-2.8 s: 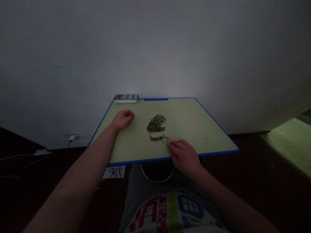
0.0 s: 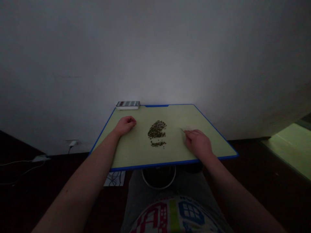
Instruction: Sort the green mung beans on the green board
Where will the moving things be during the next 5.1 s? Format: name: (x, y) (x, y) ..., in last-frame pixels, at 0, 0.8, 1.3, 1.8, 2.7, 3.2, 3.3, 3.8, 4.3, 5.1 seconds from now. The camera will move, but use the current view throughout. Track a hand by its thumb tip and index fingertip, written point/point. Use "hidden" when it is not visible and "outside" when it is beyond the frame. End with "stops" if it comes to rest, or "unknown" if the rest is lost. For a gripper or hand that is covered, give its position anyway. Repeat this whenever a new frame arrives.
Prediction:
small clear plastic scraper: (183, 132) (168, 147) (167, 146) (174, 140) (186, 130) (170, 150) (168, 150) (166, 149) (161, 151) (167, 150)
right hand: (187, 136)/(183, 132) (173, 153)/(167, 148) (172, 152)/(167, 148) (176, 146)/(173, 142) (188, 135)/(186, 133) (176, 156)/(170, 152) (174, 157)/(168, 153) (170, 157)/(166, 152) (165, 159)/(161, 154) (170, 158)/(166, 152)

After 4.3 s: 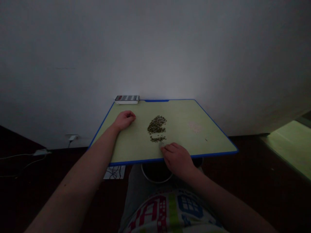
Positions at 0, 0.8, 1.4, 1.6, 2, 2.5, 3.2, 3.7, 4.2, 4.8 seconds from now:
small clear plastic scraper: (161, 146) (167, 145) (170, 141) (170, 140) (167, 143) (167, 141) (166, 142) (182, 133) (180, 130) (171, 135)
right hand: (165, 155)/(161, 150) (170, 153)/(166, 148) (175, 145)/(170, 142) (174, 144)/(169, 142) (172, 148)/(166, 145) (170, 148)/(166, 143) (169, 148)/(165, 144) (184, 137)/(181, 135) (184, 134)/(180, 130) (176, 138)/(171, 136)

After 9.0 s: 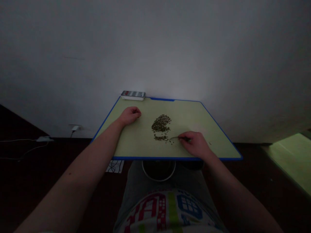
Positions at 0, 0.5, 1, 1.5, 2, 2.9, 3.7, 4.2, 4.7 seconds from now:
small clear plastic scraper: (175, 138) (174, 134) (174, 136) (174, 135) (173, 134) (174, 138) (172, 141) (175, 140) (171, 144)
right hand: (182, 139)/(177, 139) (179, 136)/(175, 135) (179, 138)/(175, 138) (180, 136)/(175, 136) (179, 136)/(174, 136) (181, 138)/(176, 138) (178, 143)/(173, 142) (181, 142)/(175, 140) (179, 146)/(173, 146)

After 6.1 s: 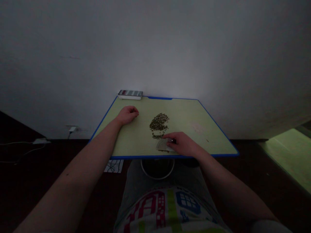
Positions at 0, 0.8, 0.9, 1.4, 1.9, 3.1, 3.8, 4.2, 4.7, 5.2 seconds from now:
small clear plastic scraper: (164, 145) (164, 150) (164, 150) (168, 149) (172, 146) (170, 145) (162, 145) (166, 146) (164, 144) (171, 139)
left hand: (138, 114)/(138, 115) (138, 114)/(138, 114) (138, 114)/(138, 114) (138, 114)/(137, 114) (138, 114)/(137, 114) (137, 105)/(134, 107) (137, 106)/(133, 109) stops
right hand: (168, 143)/(161, 139) (169, 149)/(162, 144) (169, 149)/(162, 144) (174, 148)/(167, 144) (178, 148)/(173, 143) (180, 149)/(171, 147) (168, 154)/(161, 147) (171, 155)/(164, 149) (168, 153)/(162, 146) (175, 147)/(170, 142)

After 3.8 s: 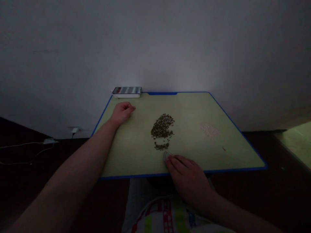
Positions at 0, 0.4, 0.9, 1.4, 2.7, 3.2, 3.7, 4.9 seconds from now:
small clear plastic scraper: (166, 157) (171, 159) (169, 155) (177, 149) (172, 151) (172, 150) (173, 151) (173, 153)
left hand: (135, 108)/(130, 112) (136, 108)/(131, 112) (136, 109)/(131, 112) (136, 109)/(131, 113) (136, 109)/(132, 111) (134, 111)/(133, 110) (135, 106)/(132, 96) (136, 111)/(135, 111)
right hand: (174, 170)/(165, 160) (178, 171)/(169, 163) (174, 167)/(167, 159) (182, 160)/(177, 153) (178, 159)/(170, 154) (178, 159)/(170, 154) (179, 159)/(170, 155) (182, 162)/(172, 157)

